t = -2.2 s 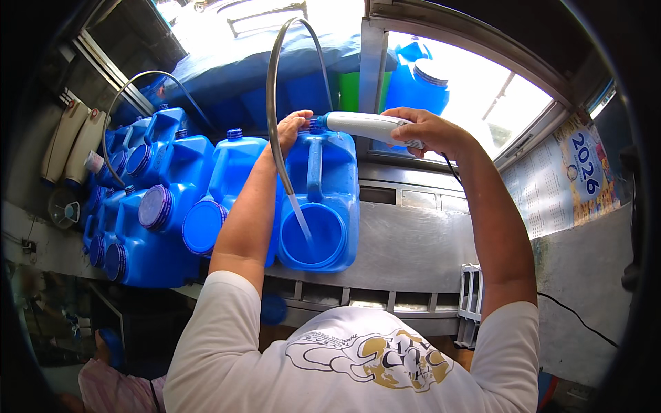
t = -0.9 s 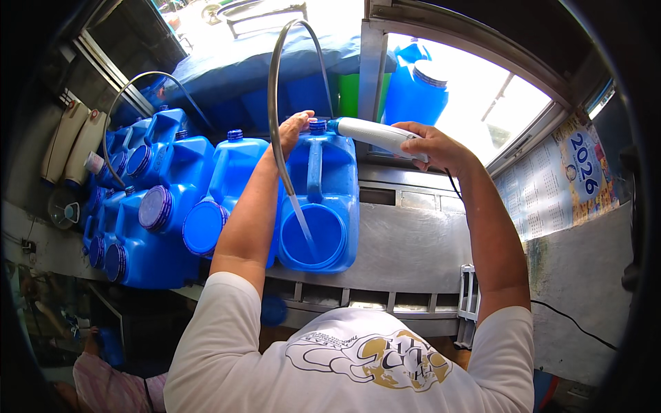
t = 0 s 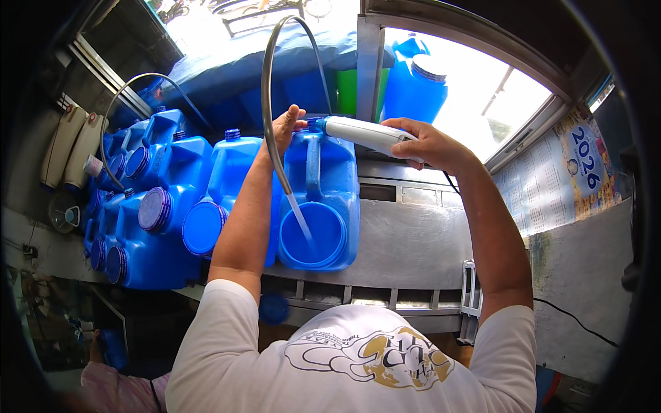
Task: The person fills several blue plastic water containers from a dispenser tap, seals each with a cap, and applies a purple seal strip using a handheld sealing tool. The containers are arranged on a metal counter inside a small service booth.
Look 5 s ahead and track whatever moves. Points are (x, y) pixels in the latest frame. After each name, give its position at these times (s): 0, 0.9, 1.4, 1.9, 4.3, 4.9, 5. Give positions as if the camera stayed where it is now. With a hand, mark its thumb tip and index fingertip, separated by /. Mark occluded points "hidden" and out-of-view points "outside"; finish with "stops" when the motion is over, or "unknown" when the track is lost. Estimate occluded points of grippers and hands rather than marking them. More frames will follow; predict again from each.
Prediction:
white handheld heat gun with blue nozzle: (369, 135) (381, 139) (410, 150) (529, 267) (531, 287) stops
left hand: (295, 107)/(303, 112) (307, 121)/(306, 112) (318, 119)/(316, 112) (305, 120)/(303, 110) (306, 119)/(303, 116) (326, 127)/(303, 124) (329, 130)/(297, 127)
right hand: (387, 153)/(383, 133) (402, 154)/(395, 137) (441, 170)/(421, 152) (529, 295)/(533, 274) unknown

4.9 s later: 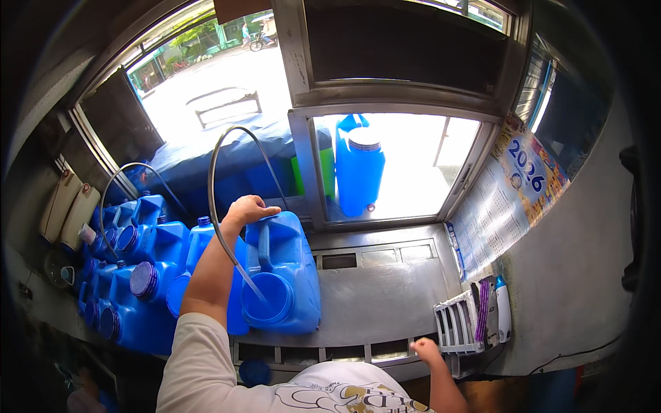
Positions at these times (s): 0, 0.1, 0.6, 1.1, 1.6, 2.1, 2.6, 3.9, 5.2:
large round blue screw lid: (254, 372) (254, 372) (254, 372) (254, 372) (254, 372) (261, 369) (279, 362) (176, 249) (175, 249)
left hand: (279, 210)/(263, 209) (282, 212)/(258, 212) (280, 210)/(266, 212) (285, 209)/(270, 209) (193, 303)/(203, 292) (277, 384)/(273, 376) (259, 360)/(268, 356) (200, 256)/(156, 248) (199, 259)/(157, 252)
right hand: (410, 344)/(414, 348) (403, 373)/(410, 376) (393, 387)/(391, 390) (394, 385)/(394, 388) (389, 377)/(393, 378) (352, 361)/(358, 350) (306, 364)/(307, 346) (328, 215)/(335, 185) (281, 248)/(306, 225)

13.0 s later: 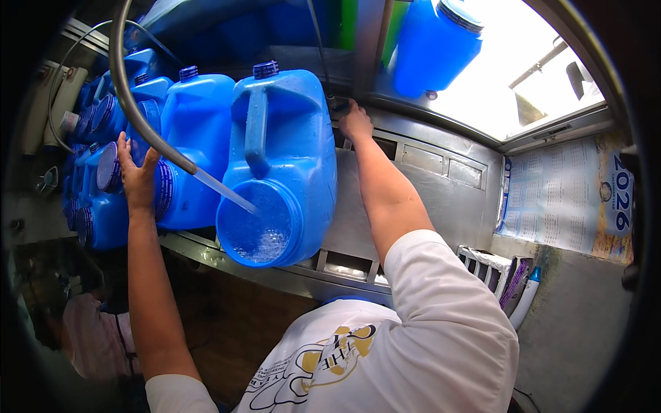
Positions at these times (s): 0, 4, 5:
left hand: (157, 145)/(123, 134) (177, 131)/(132, 125) unknown
right hand: (346, 117)/(353, 100) (354, 116)/(366, 100) (355, 120)/(365, 102)

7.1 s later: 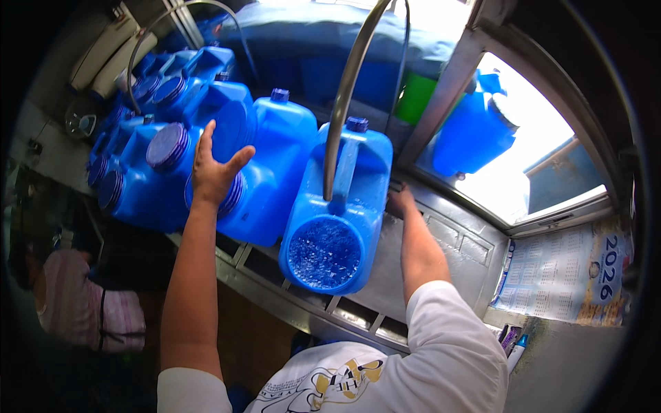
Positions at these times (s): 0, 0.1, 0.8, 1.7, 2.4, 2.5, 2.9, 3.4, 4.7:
large round blue screw lid: (233, 131) (207, 152) (307, 230) (325, 232) (317, 227) (309, 225) (304, 228) (303, 231) (292, 217)
left hand: (228, 167)/(185, 146) (231, 167)/(191, 145) (301, 268)/(304, 212) (319, 279)/(324, 218) (319, 272)/(316, 213) (314, 270)/(311, 212) (315, 272)/(270, 203) (317, 273)/(261, 212) (277, 259)/(239, 206)
right hand: (360, 192)/(374, 179) (362, 202)/(375, 189) (410, 352)/(421, 346) (379, 373)/(389, 369) (396, 371)/(405, 365) (404, 373)/(412, 367) (415, 370)/(420, 365) (413, 370)/(418, 366) (460, 381)/(445, 371)

